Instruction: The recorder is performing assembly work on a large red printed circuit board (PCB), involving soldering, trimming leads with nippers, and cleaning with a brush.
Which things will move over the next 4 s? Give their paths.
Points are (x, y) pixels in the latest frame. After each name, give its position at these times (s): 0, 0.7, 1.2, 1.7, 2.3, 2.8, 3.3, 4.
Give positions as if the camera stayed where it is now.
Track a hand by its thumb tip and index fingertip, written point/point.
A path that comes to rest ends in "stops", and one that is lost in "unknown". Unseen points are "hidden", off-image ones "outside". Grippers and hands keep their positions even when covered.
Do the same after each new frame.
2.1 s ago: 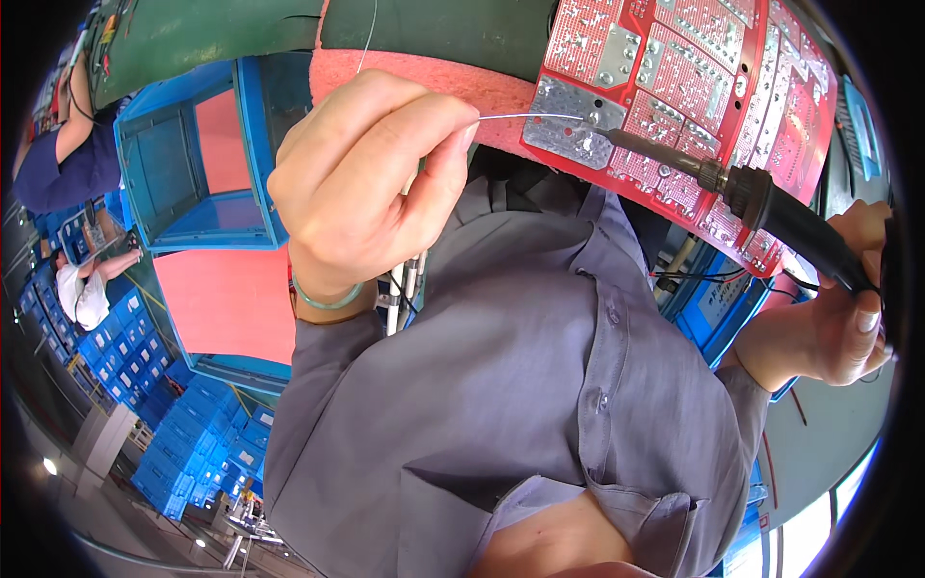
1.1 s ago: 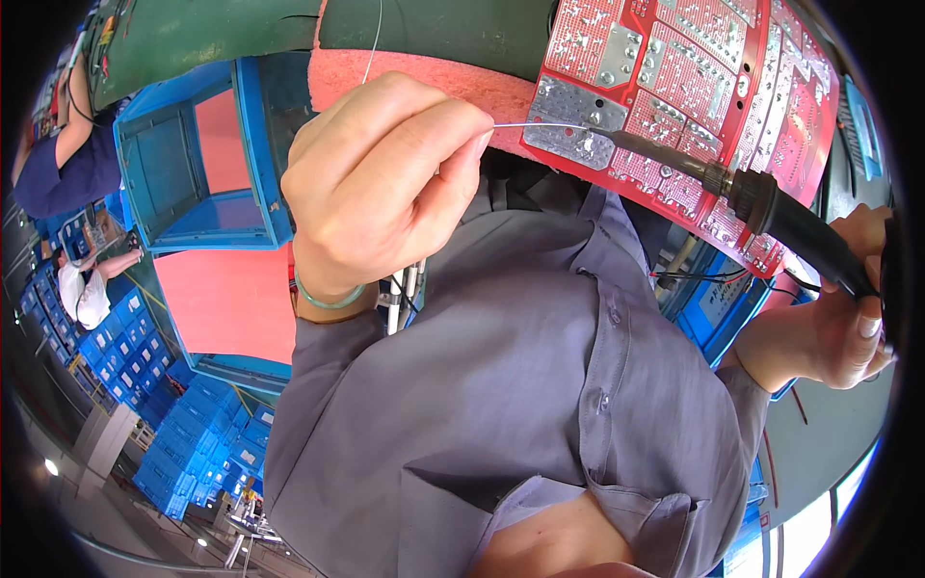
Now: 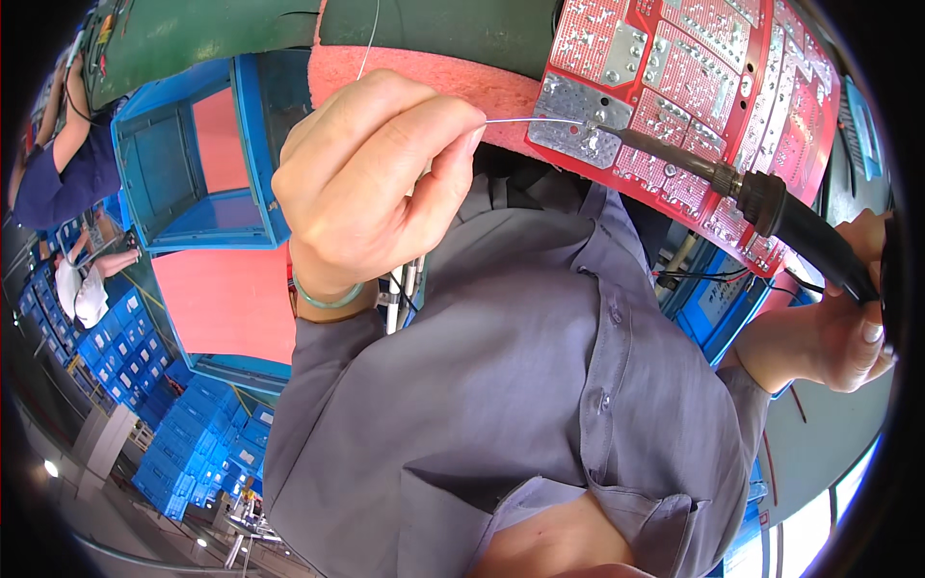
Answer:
black soldering iron: (778, 211) (778, 214) (778, 210) (775, 210) (774, 210) (774, 208) (815, 230) (789, 233)
thin silver solder wire: hidden (504, 121) (510, 122) (484, 87) (455, 52) (392, 9) (386, 5) (497, 109)
right hand: (873, 332)/(878, 261) (864, 339)/(875, 269) (880, 323)/(881, 261) (874, 330)/(874, 261) (871, 329)/(873, 268) (862, 313)/(862, 250) (880, 330)/(877, 269) (869, 335)/(853, 276)

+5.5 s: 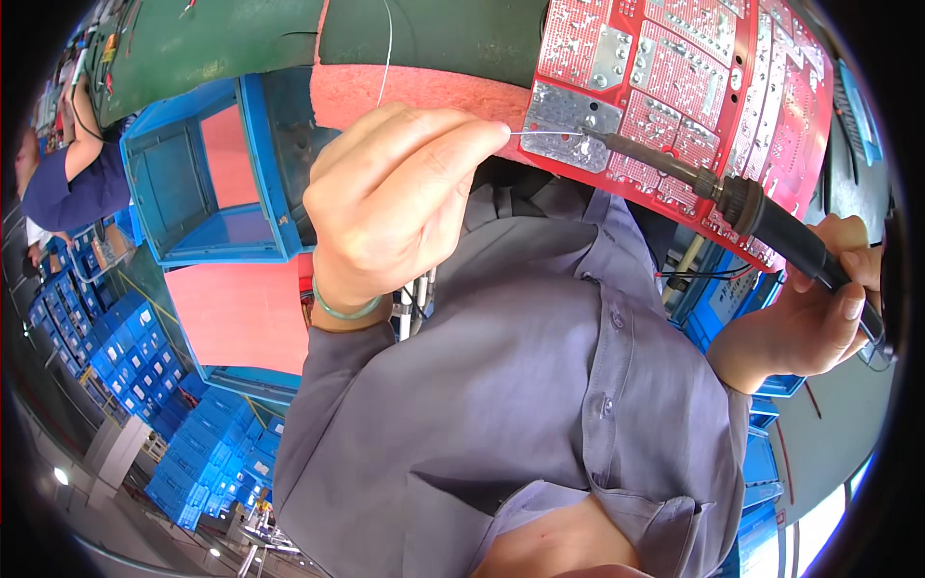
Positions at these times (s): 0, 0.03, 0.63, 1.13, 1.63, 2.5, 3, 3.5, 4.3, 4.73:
black soldering iron: (759, 215) (758, 215) (763, 204) (770, 220) (770, 203) (774, 212) (773, 213) (769, 213) (770, 218) (766, 284)
thin silver solder wire: (517, 133) (517, 134) (521, 119) (422, 29) (419, 30) (442, 38) (528, 126) (478, 79) (422, 35) (458, 35)
left hand: (467, 147)/(488, 126) (467, 147)/(488, 126) (464, 134)/(487, 114) (404, 52)/(408, 34) (407, 46)/(410, 20) (412, 60)/(420, 43) (473, 143)/(501, 121) unknown
right hand: (850, 296)/(840, 249) (848, 297)/(839, 248) (870, 321)/(872, 242) (865, 328)/(867, 267) (872, 321)/(872, 262) unknown

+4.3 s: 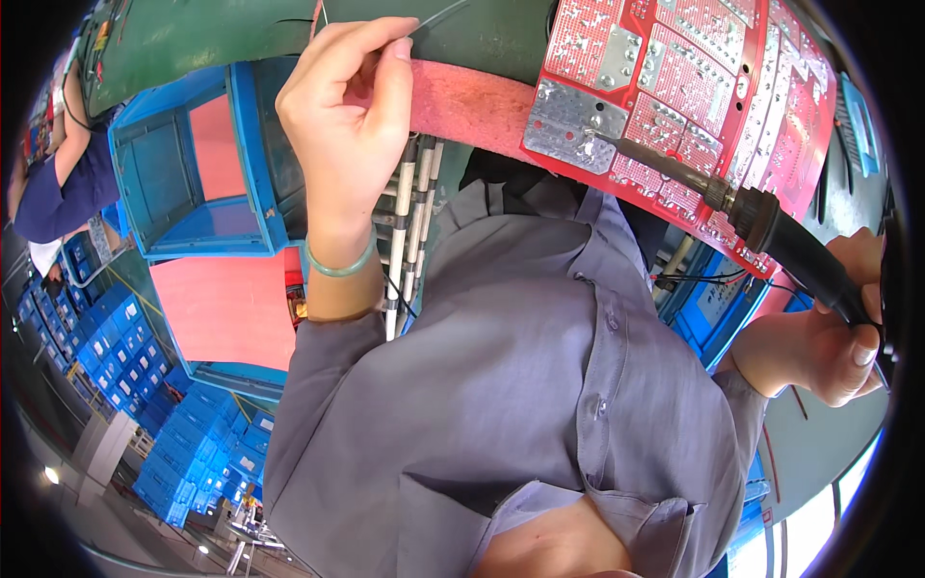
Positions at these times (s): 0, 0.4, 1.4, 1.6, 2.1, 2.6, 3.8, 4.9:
black soldering iron: (770, 227) (762, 291) (734, 261) (736, 251) (770, 208) (774, 225) hidden hidden
thin silver solder wire: (423, 25) (463, 27) (456, 33) (455, 33) (455, 34) (462, 33) outside outside
left hand: (402, 46)/(411, 26) (474, 67)/(482, 52) (447, 69)/(457, 52) (445, 67)/(456, 50) (443, 66)/(450, 51) (454, 69)/(463, 54) (446, 52)/(459, 26) (558, 44)/(570, 27)
right hand: (859, 349)/(859, 283) (833, 417)/(821, 377) (823, 358)/(812, 336) (834, 343)/(819, 326) (877, 290)/(850, 228) (874, 321)/(858, 255) unknown

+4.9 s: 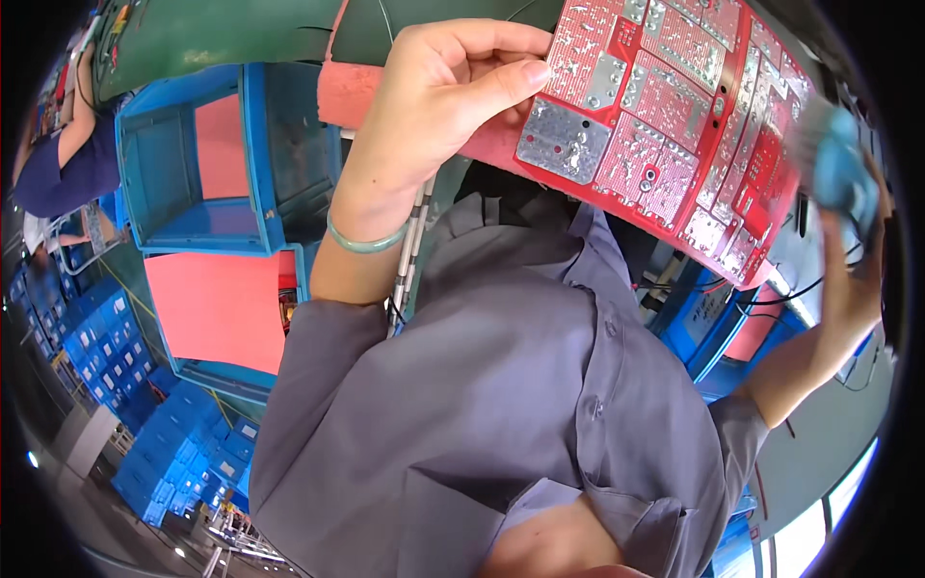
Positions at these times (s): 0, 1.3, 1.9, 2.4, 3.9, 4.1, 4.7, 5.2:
large red circuit board: (682, 133) (691, 93) (689, 108) (692, 100) (666, 109) (669, 108) (678, 113) (683, 110)
light blue scrub brush: (835, 166) (851, 148) (832, 110) (832, 110) (837, 125) stops
left hand: (547, 68)/(559, 52) (527, 120)/(538, 93) (524, 128)/(531, 105) (524, 127)/(538, 100) (513, 122)/(518, 91) (514, 117)/(516, 87) (498, 118)/(502, 87) (507, 123)/(507, 89)
right hand: (802, 189)/(833, 134) (841, 159)/(863, 158) unknown

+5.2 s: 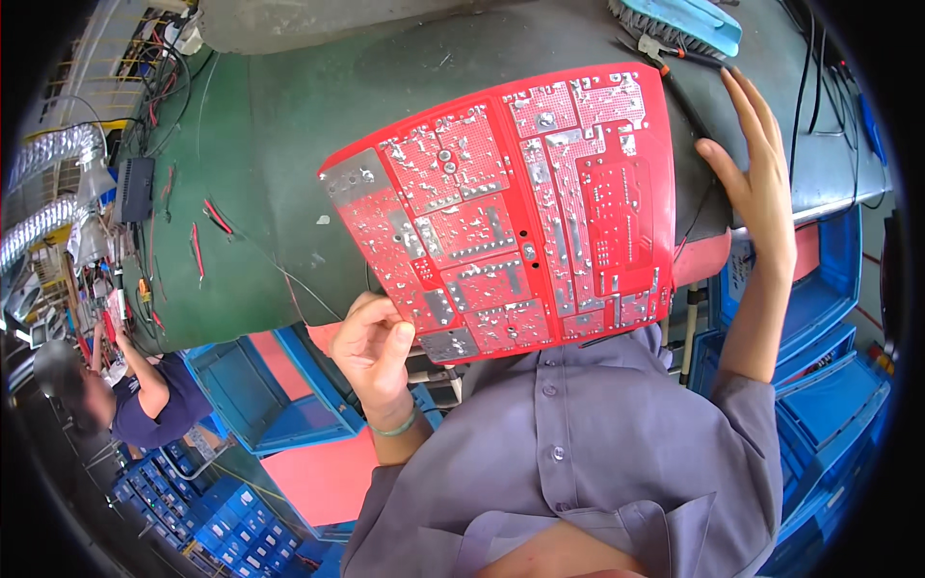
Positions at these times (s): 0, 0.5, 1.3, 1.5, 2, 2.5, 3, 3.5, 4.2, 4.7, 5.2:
large red circuit board: (513, 220) (517, 227) (518, 224) (520, 223) (514, 220) (514, 214) (511, 213) (499, 204) (473, 202) (491, 201) (471, 216)
black and orange nippers: (676, 72) (673, 69) (652, 186) (659, 197) (690, 185) (660, 199) (652, 187) (649, 179) (722, 313) (729, 258) (731, 187)
left hand: (412, 324)/(400, 303) (411, 323)/(403, 298) (408, 321)/(397, 296) (408, 321)/(397, 296) (405, 321)/(395, 293) (402, 316)/(396, 289) (402, 316)/(396, 290) (394, 310)/(388, 282) (381, 318)/(380, 278) (388, 308)/(389, 276) (419, 356)/(406, 324)
right hand: (704, 143)/(721, 84) (712, 132)/(712, 67) (709, 251)/(709, 162) (714, 262)/(713, 173) (735, 247)/(733, 174) (708, 245)/(707, 166) (713, 228)/(700, 152) (704, 223)/(691, 155) (717, 351)/(750, 297) (730, 333)/(697, 244) (761, 248)/(717, 180)

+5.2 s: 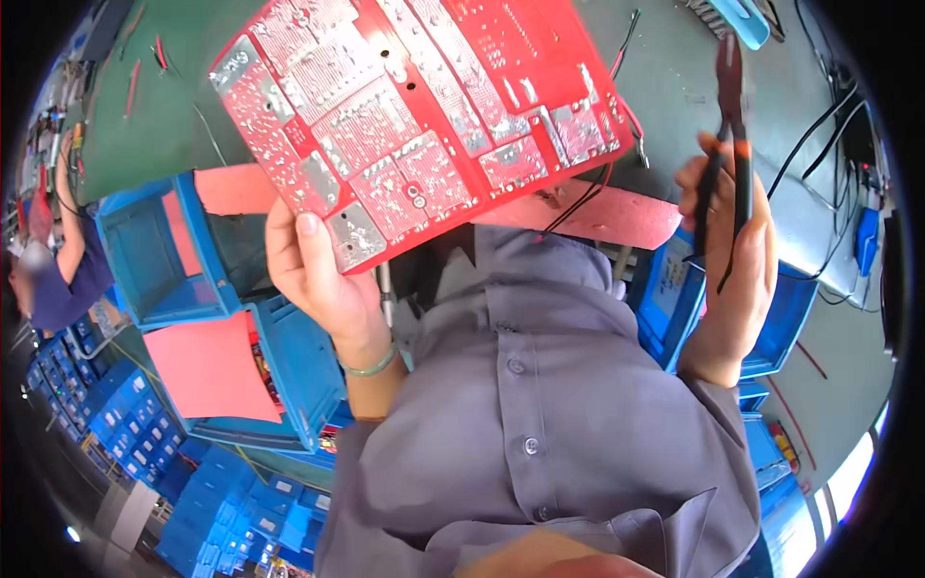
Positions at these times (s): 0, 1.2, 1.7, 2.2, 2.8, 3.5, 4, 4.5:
large red circuit board: (419, 104) (420, 112) (486, 94) (519, 84) (531, 85) (516, 100) (516, 100) (467, 127)
black and orange nippers: (731, 137) (660, 189) (682, 176) (552, 180) (738, 87) (729, 81) (728, 67) (715, 59)
left hand: (299, 213)/(298, 175) (285, 217)/(296, 164) (332, 197)/(348, 155) (342, 203)/(345, 167) (308, 181)/(330, 138) (178, 135)/(177, 129) outside (219, 42)/outside
right hand: (746, 222)/(708, 144) (671, 268)/(707, 187) (675, 224)/(707, 164) (575, 234)/(571, 138) (718, 87)/(740, 63) (714, 87)/(735, 65) (717, 83)/(739, 64) (700, 79)/(731, 58)

